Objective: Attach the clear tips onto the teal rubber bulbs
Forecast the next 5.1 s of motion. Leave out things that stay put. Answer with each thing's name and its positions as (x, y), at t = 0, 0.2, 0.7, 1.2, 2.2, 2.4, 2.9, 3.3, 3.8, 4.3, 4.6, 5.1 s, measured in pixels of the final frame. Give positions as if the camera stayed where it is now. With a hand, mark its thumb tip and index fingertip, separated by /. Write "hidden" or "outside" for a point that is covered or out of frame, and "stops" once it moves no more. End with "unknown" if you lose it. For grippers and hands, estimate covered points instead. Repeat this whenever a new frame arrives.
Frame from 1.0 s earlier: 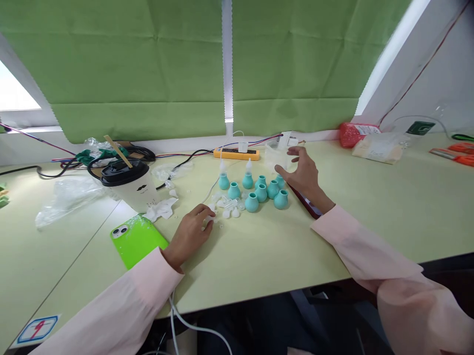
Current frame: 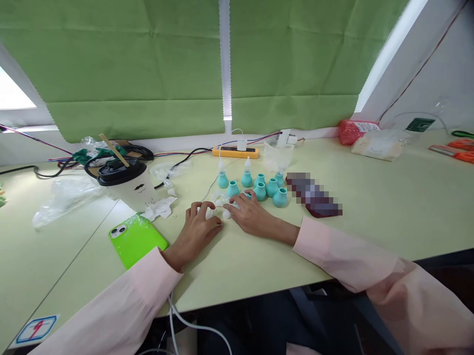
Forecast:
clear plastic tube connector: hidden hidden (230, 220) (229, 226) (227, 224) (228, 231) (229, 233) (229, 224) stops
left hand: (220, 226)/(222, 226) (220, 224)/(221, 224) (222, 227)/(225, 226) (225, 230)/(226, 228) (207, 211)/(209, 207) (204, 209)/(207, 206) (213, 221)/(218, 219) (219, 220)/(221, 218) (224, 229)/(230, 225) (224, 234)/(228, 227) (225, 233)/(229, 227) (223, 231)/(228, 222)
right hand: (235, 213)/(225, 207) (239, 210)/(226, 208) (230, 223)/(228, 213) (233, 226)/(228, 221) (234, 220)/(232, 221) (232, 228)/(232, 226) (231, 230)/(231, 229) (233, 221)/(234, 222) (232, 221)/(233, 223) (231, 219)/(234, 226) stops

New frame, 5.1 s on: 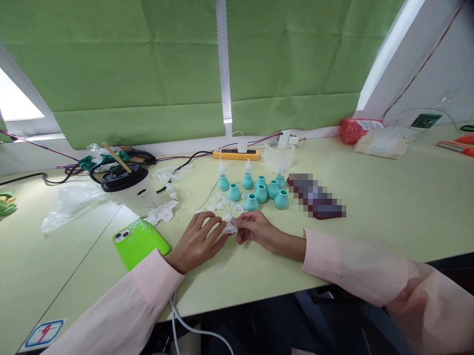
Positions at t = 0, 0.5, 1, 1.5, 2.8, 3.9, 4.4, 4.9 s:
teal rubber bulb: (251, 203) (251, 203) (251, 203) (251, 204) (248, 226) (247, 232) stops
left hand: (224, 234)/(229, 226) (224, 238)/(229, 226) (228, 240)/(231, 233) (221, 227)/(226, 217) (224, 232)/(223, 222) (226, 242)/(226, 230) (227, 244)/(226, 234) (227, 244)/(228, 236)
right hand: (233, 221)/(236, 227) (232, 223)/(234, 227) (230, 233)/(230, 231) (244, 208)/(244, 195) (236, 239)/(237, 225) (236, 247)/(238, 232) stops

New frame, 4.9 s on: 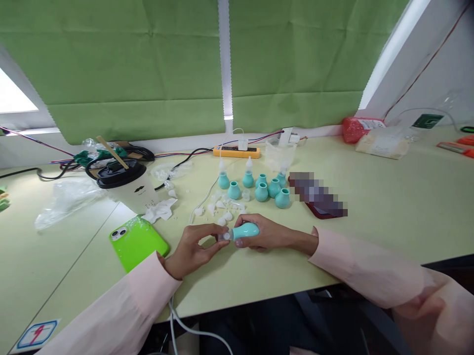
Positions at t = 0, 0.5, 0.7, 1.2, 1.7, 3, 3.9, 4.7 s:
teal rubber bulb: (247, 231) (253, 218) (258, 215) (256, 234) (254, 232) (254, 228) (259, 231) (259, 232)
clear plastic tube connector: (227, 236) (229, 220) (238, 214) (245, 226) (234, 231) (233, 223) (235, 228) (237, 236)
white silicone nozzle tip: hidden hidden hidden hidden (222, 227) (221, 219) (223, 228) (227, 237)
left hand: (227, 243)/(229, 235) (218, 229)/(223, 212) (214, 221)/(221, 209) (220, 224)/(220, 218) (221, 235)/(223, 227) (218, 219)/(219, 217) (223, 234)/(226, 220) (228, 244)/(234, 237)
right hand: (235, 245)/(238, 234) (241, 228)/(244, 219) (247, 223)/(249, 215) (245, 237)/(249, 226) (242, 242)/(244, 233) (242, 233)/(244, 227) (249, 236)/(244, 223) (253, 242)/(244, 231)

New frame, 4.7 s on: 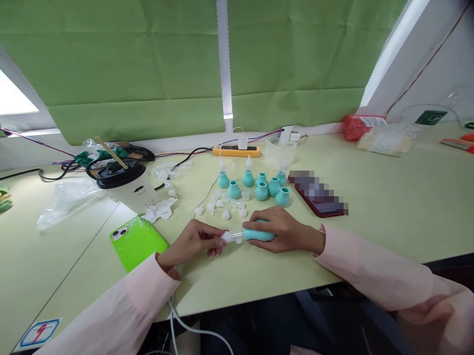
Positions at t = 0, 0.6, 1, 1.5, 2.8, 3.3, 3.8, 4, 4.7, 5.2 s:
teal rubber bulb: (258, 232) (259, 231) (258, 230) (257, 232) (227, 234) (213, 229) (208, 219) (180, 194) (185, 206) (182, 207)
clear plastic tube connector: (236, 236) (238, 238) (237, 236) (237, 238) (217, 223) (209, 216) (201, 208) (170, 190) (177, 195) (177, 196)
white silicone nozzle tip: (226, 237) (228, 239) (228, 238) (226, 240) (210, 217) (206, 208) (194, 200) (161, 187) (171, 186) (173, 190)
left hand: (227, 244)/(234, 237) (229, 246)/(236, 237) (230, 245)/(236, 238) (229, 248)/(234, 238) (218, 226)/(222, 222) (211, 213)/(216, 199) (203, 206)/(203, 192) (179, 191)/(169, 182) (187, 199)/(169, 176) (209, 236)/(198, 234)
right hand: (252, 242)/(243, 230) (251, 246)/(243, 232) (249, 246)/(242, 231) (247, 247)/(241, 234) (233, 245)/(225, 219) (244, 215)/(240, 208) (244, 213)/(243, 213) (244, 214)/(243, 214) (244, 214)/(243, 214) (240, 218)/(234, 208)

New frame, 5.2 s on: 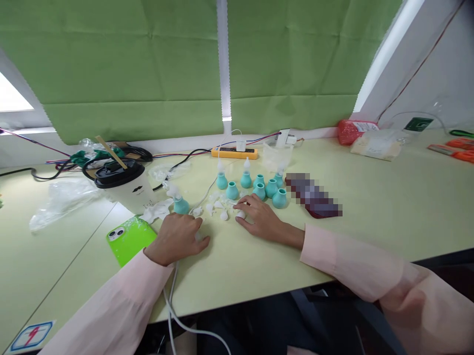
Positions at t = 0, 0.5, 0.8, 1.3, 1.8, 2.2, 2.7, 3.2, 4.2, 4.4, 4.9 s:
clear plastic tube connector: (199, 236) (207, 227) (215, 225) (221, 228) (222, 230) (221, 227) (221, 230) (221, 230) (224, 234) (224, 230) (221, 228)
left hand: (207, 236)/(196, 234) (215, 233)/(215, 224) (214, 229)/(218, 221) (223, 233)/(222, 223) (223, 235)/(222, 225) (222, 234)/(217, 224) (222, 234)/(218, 226) (223, 236)/(225, 226) (225, 238)/(224, 231) (225, 236)/(225, 220) (224, 234)/(224, 223)
right hand: (238, 218)/(232, 208) (236, 216)/(235, 215) (235, 215)/(234, 215) (231, 225)/(226, 225) (231, 229)/(224, 225) (230, 236)/(223, 223) (230, 237)/(221, 227) (230, 235)/(223, 225) (227, 234)/(223, 236) (228, 230)/(224, 232) (230, 234)/(223, 226)

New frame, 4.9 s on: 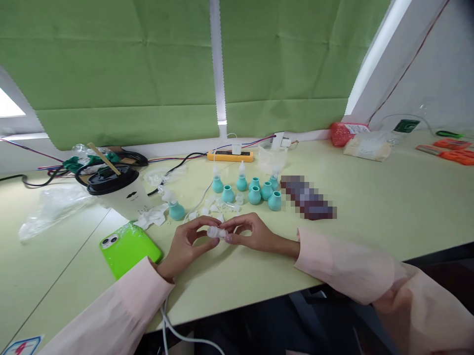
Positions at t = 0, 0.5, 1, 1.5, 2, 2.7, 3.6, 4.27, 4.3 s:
teal rubber bulb: (275, 201) (275, 201) (263, 224) (234, 244) (242, 227) (240, 234) (239, 232) (241, 239) (241, 239)
left hand: (219, 238)/(219, 228) (218, 235)/(216, 224) (219, 232)/(225, 219) (216, 234)/(214, 222) (212, 232)/(215, 224) (216, 238)/(218, 231) (219, 245)/(218, 234) (218, 249)/(223, 242) (218, 249)/(224, 242)
right hand: (225, 238)/(219, 230) (272, 201)/(278, 194) (271, 229)/(262, 220) (237, 259)/(226, 244) (233, 241)/(234, 221) (235, 242)/(231, 230) (234, 245)/(235, 239) (230, 229)/(242, 249) (230, 228)/(243, 249)

